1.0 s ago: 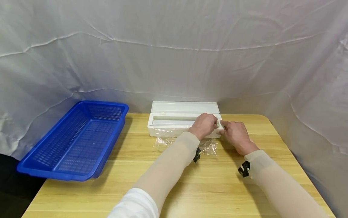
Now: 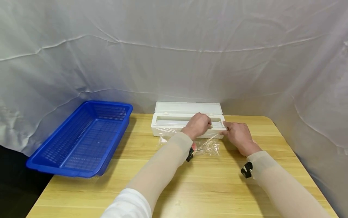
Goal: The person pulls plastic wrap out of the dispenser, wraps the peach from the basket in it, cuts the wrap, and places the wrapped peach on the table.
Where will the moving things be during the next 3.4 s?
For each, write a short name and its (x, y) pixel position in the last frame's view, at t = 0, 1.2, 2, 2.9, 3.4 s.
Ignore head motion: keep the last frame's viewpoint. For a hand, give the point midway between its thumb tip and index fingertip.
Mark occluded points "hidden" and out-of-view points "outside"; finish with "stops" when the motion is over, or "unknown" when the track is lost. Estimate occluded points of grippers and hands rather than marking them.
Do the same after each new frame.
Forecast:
left hand: (212, 127) (204, 126) (197, 126) (190, 125) (184, 125)

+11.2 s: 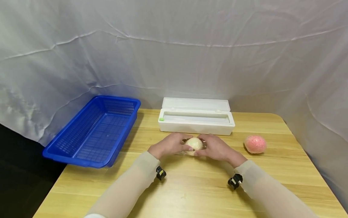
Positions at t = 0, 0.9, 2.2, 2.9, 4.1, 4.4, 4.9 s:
pink and cream peach: (194, 146) (191, 157) (181, 150) (182, 152) (179, 146) (178, 145) (183, 146)
sheet of clear plastic wrap: (192, 148) (184, 157) (193, 148) (194, 149) (189, 142) (192, 143) (194, 143)
left hand: (195, 144) (194, 142) (188, 150) (189, 151) (186, 145) (187, 145) (192, 145)
right hand: (196, 147) (196, 155) (217, 142) (212, 132) (214, 134) (219, 134) (208, 130)

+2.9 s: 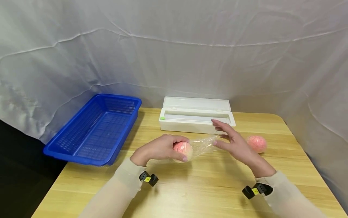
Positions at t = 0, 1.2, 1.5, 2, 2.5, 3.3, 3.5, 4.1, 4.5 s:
pink and cream peach: (183, 151) (180, 145) (179, 145) (184, 145) (190, 152) (189, 144) (190, 145) (196, 150) (194, 153)
sheet of clear plastic wrap: (195, 148) (190, 141) (193, 142) (195, 142) (192, 149) (190, 144) (192, 145) (195, 152) (195, 151)
left hand: (190, 150) (188, 144) (188, 144) (193, 144) (194, 149) (195, 140) (198, 141) (197, 144) (197, 153)
right hand: (214, 132) (215, 134) (220, 134) (209, 130) (206, 124) (198, 132) (192, 134) (197, 132) (197, 136)

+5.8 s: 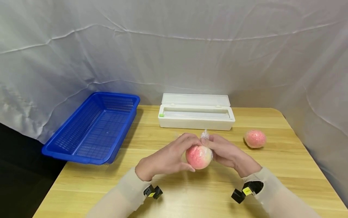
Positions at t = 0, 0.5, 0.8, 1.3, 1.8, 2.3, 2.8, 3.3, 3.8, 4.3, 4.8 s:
pink and cream peach: (198, 156) (197, 145) (194, 145) (197, 149) (194, 146) (191, 142) (189, 145) (188, 144) (192, 141) (190, 138) (192, 142)
sheet of clear plastic wrap: (202, 151) (197, 137) (194, 135) (197, 140) (193, 137) (191, 135) (189, 139) (188, 137) (192, 137) (190, 133) (191, 133)
left hand: (199, 159) (192, 144) (202, 148) (203, 142) (197, 134) (193, 130) (192, 133) (189, 133) (192, 132) (190, 130) (196, 133)
right hand: (197, 142) (195, 142) (194, 142) (199, 136) (197, 132) (197, 132) (196, 139) (192, 140) (196, 138) (194, 136) (196, 133)

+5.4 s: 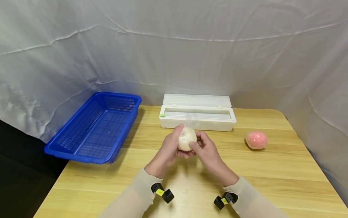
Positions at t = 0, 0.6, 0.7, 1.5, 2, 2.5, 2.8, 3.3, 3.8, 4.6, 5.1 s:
pink and cream peach: (187, 139) (191, 142) (192, 142) (191, 141) (188, 135) (188, 139) (186, 142) (182, 142) (183, 143) (182, 143) (182, 146)
left hand: (189, 130) (192, 132) (192, 132) (187, 129) (180, 126) (190, 136) (189, 140) (186, 139) (187, 142) stops
right hand: (191, 138) (193, 135) (193, 136) (193, 132) (196, 133) (204, 129) (211, 120) (211, 127) (211, 122) (210, 124) (206, 129)

